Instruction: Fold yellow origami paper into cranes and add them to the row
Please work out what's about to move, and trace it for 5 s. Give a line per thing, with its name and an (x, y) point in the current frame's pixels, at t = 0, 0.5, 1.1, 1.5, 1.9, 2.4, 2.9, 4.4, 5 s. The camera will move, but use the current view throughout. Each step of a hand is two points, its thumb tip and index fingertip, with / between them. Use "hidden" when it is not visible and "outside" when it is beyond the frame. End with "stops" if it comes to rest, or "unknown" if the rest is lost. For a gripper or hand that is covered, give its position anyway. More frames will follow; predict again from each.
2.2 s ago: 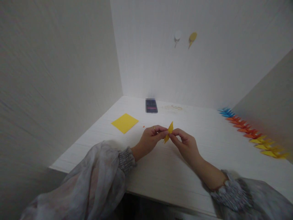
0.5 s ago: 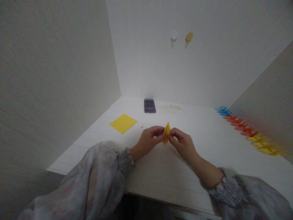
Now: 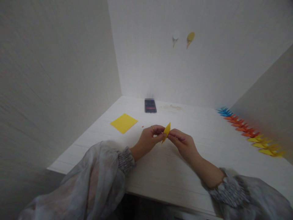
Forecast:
folded yellow origami paper: (166, 133) (166, 134) (169, 132) (170, 133) (171, 135) (172, 133) (173, 135) (167, 134) (168, 134)
left hand: (167, 135)/(167, 131) (170, 137)/(166, 132) (170, 138)/(165, 134) (169, 136)/(166, 135) (170, 140)/(167, 137) (170, 140)/(167, 138) (170, 138)/(166, 128) (167, 134)/(162, 130) (168, 137)/(161, 131)

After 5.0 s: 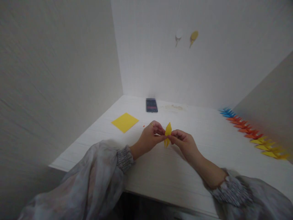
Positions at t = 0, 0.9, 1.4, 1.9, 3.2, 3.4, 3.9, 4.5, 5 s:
folded yellow origami paper: (168, 134) (169, 134) (169, 134) (170, 138) (166, 137) (166, 137) (165, 137) (167, 133) (165, 128)
left hand: (169, 137)/(162, 131) (168, 137)/(166, 133) (167, 138)/(167, 135) (166, 142)/(168, 140) (169, 138)/(160, 128) (169, 137)/(159, 127) (168, 137)/(159, 126) (166, 133)/(166, 131) (168, 134)/(169, 131)
right hand: (168, 137)/(170, 137) (170, 138)/(170, 135) (172, 139)/(170, 137) (174, 142)/(172, 142) (166, 137)/(167, 139) (167, 136)/(168, 140) (166, 137)/(168, 140) (168, 134)/(170, 138) (169, 135)/(164, 133)

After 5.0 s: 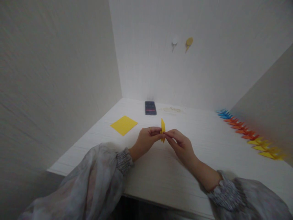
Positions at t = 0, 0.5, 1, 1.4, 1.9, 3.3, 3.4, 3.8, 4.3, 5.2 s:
folded yellow origami paper: (163, 131) (166, 134) (166, 136) (166, 139) (167, 143) (165, 141) (164, 142) (164, 143) (163, 143) (164, 140)
left hand: (166, 136)/(167, 133) (167, 137)/(165, 134) (167, 139)/(165, 136) (166, 138)/(164, 136) (166, 140)/(165, 137) (168, 142)/(161, 132) (167, 141)/(160, 132) (167, 142)/(160, 133) (167, 144)/(160, 133) (163, 137)/(162, 133)
right hand: (167, 137)/(162, 136) (166, 137)/(167, 136) (167, 139)/(168, 138) (167, 139)/(168, 137) (170, 140)/(169, 139) (167, 141)/(167, 137) (166, 140)/(165, 138) (165, 139)/(167, 142) (165, 138)/(165, 141) (167, 138)/(165, 139)

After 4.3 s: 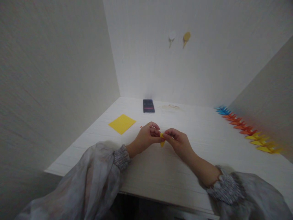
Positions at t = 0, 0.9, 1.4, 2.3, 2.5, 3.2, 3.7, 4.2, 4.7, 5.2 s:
folded yellow origami paper: (162, 139) (163, 137) (164, 138) (165, 136) (165, 136) (165, 137) (164, 127) stops
left hand: (166, 140)/(158, 130) (162, 133)/(161, 130) (164, 134)/(162, 128) (164, 134)/(161, 132) (163, 133)/(160, 129) (165, 140)/(161, 133) (162, 131)/(159, 126) (164, 133)/(160, 130) stops
right hand: (164, 134)/(164, 137) (166, 134)/(164, 135) (166, 135)/(165, 137) (165, 135)/(166, 137) (167, 133)/(166, 131) (166, 134)/(168, 129) (167, 132)/(170, 129) (166, 131)/(168, 128) stops

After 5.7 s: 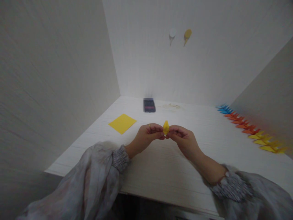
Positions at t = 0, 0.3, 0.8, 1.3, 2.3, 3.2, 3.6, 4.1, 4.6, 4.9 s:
left hand: (165, 134)/(164, 130) (165, 134)/(164, 131) (166, 136)/(164, 132) (165, 134)/(159, 129) (166, 135)/(154, 128) (164, 132)/(160, 130) (164, 130)/(167, 131) (165, 130)/(169, 131) (165, 131)/(160, 126) (166, 133)/(164, 129)
right hand: (168, 134)/(168, 131) (170, 135)/(170, 133) (169, 137)/(166, 136) (168, 135)/(171, 126) (164, 135)/(164, 135) (165, 133)/(165, 132) (165, 134)/(166, 132) (167, 132)/(165, 132) (167, 132)/(169, 128) (167, 133)/(169, 128)

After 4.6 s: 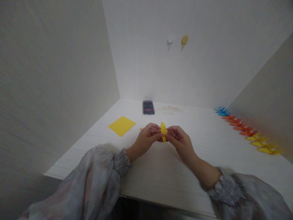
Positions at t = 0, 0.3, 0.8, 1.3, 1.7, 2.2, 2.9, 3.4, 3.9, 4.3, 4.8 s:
left hand: (164, 134)/(159, 129) (165, 135)/(163, 132) (164, 136)/(162, 134) (163, 137)/(162, 136) (163, 138)/(163, 136) (166, 138)/(159, 132) (165, 137)/(156, 132) (166, 137)/(157, 130) (164, 136)/(156, 128) (164, 138)/(155, 130) (163, 135)/(155, 127)
right hand: (166, 135)/(168, 130) (166, 136)/(168, 130) (167, 137)/(168, 134) (169, 140)/(169, 138) (168, 138)/(167, 138) (166, 138)/(169, 133) (165, 136)/(166, 137) (164, 136)/(166, 138) (165, 135)/(165, 138) (164, 137)/(165, 141) (165, 135)/(166, 137)

